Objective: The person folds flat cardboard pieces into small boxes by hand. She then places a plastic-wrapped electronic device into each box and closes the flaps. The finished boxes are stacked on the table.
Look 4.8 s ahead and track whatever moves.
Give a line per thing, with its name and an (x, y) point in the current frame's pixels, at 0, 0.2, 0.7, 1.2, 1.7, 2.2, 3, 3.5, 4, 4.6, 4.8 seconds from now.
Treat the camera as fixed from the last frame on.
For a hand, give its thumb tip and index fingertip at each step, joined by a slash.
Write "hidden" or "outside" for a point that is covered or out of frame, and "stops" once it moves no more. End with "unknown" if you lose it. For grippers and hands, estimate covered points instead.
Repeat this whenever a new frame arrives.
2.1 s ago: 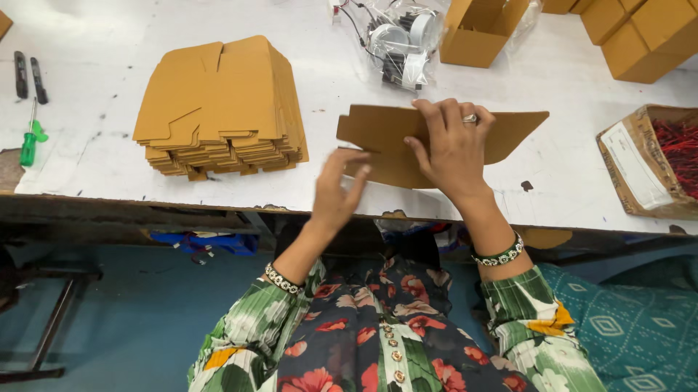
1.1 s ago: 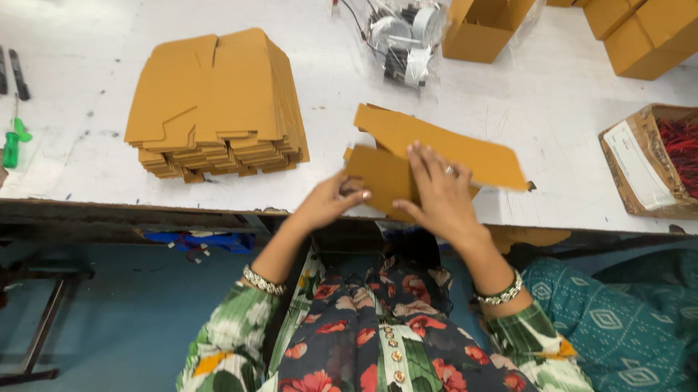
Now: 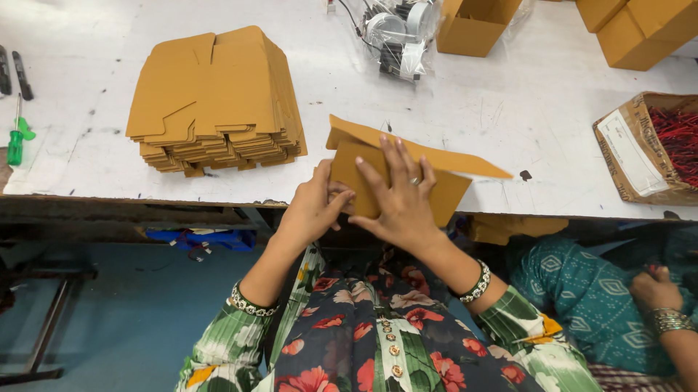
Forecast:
brown cardboard box: (401, 176) (377, 163) (380, 197) (367, 229) (351, 254) (354, 250) (361, 254) (358, 257) (357, 263) (354, 254) (362, 233)
left hand: (351, 192)/(339, 162) (350, 192)/(343, 139) (359, 214)/(378, 188) (359, 210)/(360, 202) (345, 248)/(341, 247) (302, 213)/(313, 206) (349, 255)/(350, 221) (355, 270)/(344, 261) (355, 266)/(349, 253) (343, 245)/(339, 243) (306, 218)/(315, 208)
right hand: (354, 220)/(361, 161) (364, 208)/(395, 138) (424, 247)/(456, 139) (396, 233)/(404, 179) (380, 271)/(384, 212) (388, 275)/(375, 242) (395, 291)/(385, 254) (389, 263)/(390, 243) (368, 263)/(373, 235) (385, 304)/(391, 226) (390, 283)/(407, 205)

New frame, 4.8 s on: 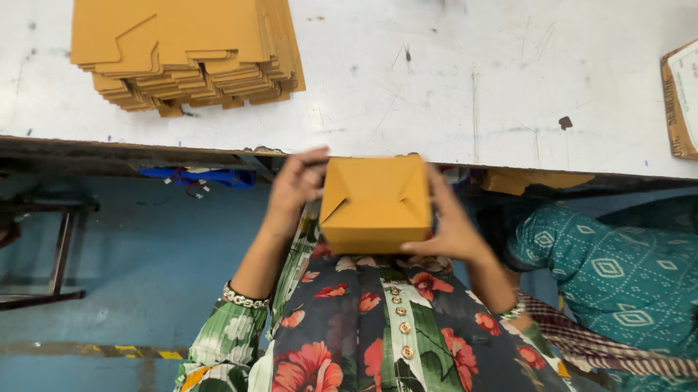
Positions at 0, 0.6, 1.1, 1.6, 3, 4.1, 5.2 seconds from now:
brown cardboard box: (375, 204) (589, 25) (578, 12) outside outside outside hidden
brown cardboard box: (169, 26) (169, 26) (169, 26) (169, 26) (168, 11) (461, 117) (370, 177)
left hand: (309, 175)/(319, 163) (281, 171)/(287, 165) (306, 173)/(310, 169) (262, 171)/(259, 167) (114, 41)/(71, 42) (371, 133)/(355, 61) (360, 158)/(352, 104)
right hand: (402, 249)/(427, 161) (484, 180)/(457, 121) (565, 72)/(566, 71) (474, 106)/(469, 101) (448, 127)/(447, 124) (498, 124)/(496, 107) (429, 162)/(424, 148)

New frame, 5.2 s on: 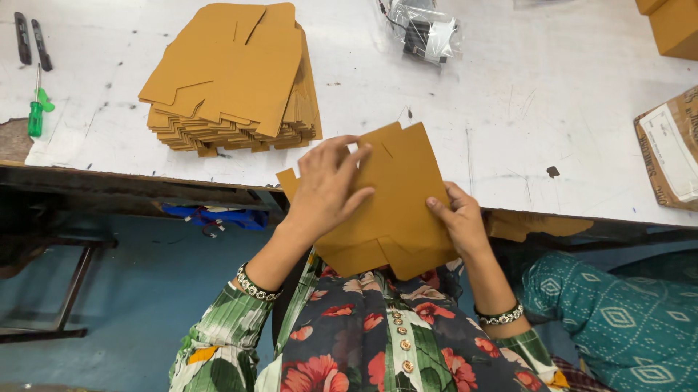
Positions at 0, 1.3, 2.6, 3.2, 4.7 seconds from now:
brown cardboard box: (376, 201) (375, 231) (370, 244) (371, 242) (377, 251)
left hand: (368, 191)/(363, 146) (341, 232)/(341, 216) (376, 234)/(378, 231) (372, 244)/(378, 239) (357, 240)/(368, 225)
right hand: (429, 199)/(425, 187) (414, 224)/(426, 204) (391, 275)/(419, 210) (394, 280)/(406, 216) (399, 288)/(416, 215)

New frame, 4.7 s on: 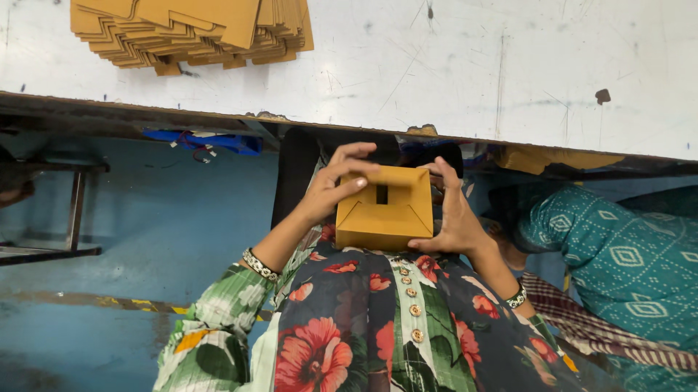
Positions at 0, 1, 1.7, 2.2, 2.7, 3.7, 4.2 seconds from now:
brown cardboard box: (384, 207) (380, 212) (379, 211) (379, 200) (585, 75) outside outside
left hand: (360, 189)/(373, 172) (375, 206)/(379, 171) (371, 199)/(371, 170) (326, 165)/(329, 142) (339, 166)/(342, 151) (313, 148)/(312, 137) (345, 154)/(341, 144)
right hand: (408, 246)/(432, 163) (389, 210)/(405, 174) (416, 197)/(414, 162) (405, 239)/(429, 151) (503, 133)/(480, 77) (535, 60)/(640, 49) outside

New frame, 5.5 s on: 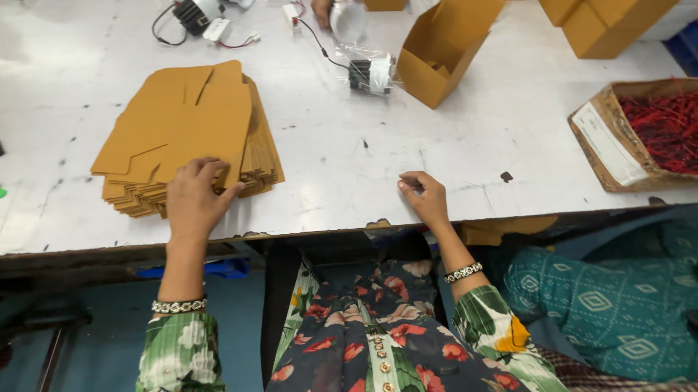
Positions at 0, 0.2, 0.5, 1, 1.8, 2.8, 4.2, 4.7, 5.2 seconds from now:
brown cardboard box: (177, 122) (177, 122) (179, 116) (173, 125) (192, 101) (469, 197) (352, 273) (328, 273) (342, 266)
left hand: (238, 184)/(223, 166) (230, 173)/(212, 158) (249, 132)/(216, 109) (239, 117)/(217, 108) (50, 74)/(69, 103) (322, 203)/(326, 191) (328, 275)/(313, 264) (348, 264)/(340, 248) (357, 256)/(369, 227)
right hand: (401, 184)/(403, 177) (400, 184)/(401, 177) (400, 184)/(401, 178) (401, 183)/(402, 177) (408, 177)/(417, 158) (465, 193)/(462, 160) (379, 258)/(388, 237) (366, 304)/(361, 230) (365, 279)/(381, 227)

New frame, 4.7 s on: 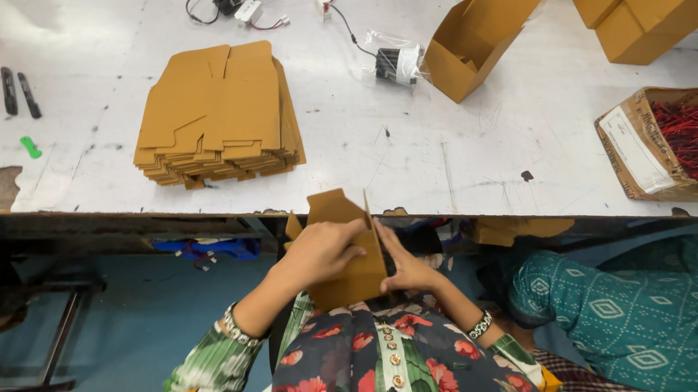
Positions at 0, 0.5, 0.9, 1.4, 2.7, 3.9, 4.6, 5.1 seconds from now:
brown cardboard box: (344, 256) (359, 252) (353, 262) (346, 264) (367, 271) (365, 273) stops
left hand: (363, 250)/(356, 233) (373, 243)/(387, 214) (373, 277)/(367, 230) (370, 295)/(357, 250) (340, 255)/(346, 239) (345, 226)/(352, 233) (351, 264)/(357, 235) (353, 283)/(359, 242)
right hand: (377, 292)/(376, 220) (377, 268)/(396, 218) (370, 285)/(389, 226) (367, 299)/(388, 231) (392, 307)/(391, 246) (390, 308)/(381, 260) (387, 304)/(381, 255) (389, 306)/(375, 269)

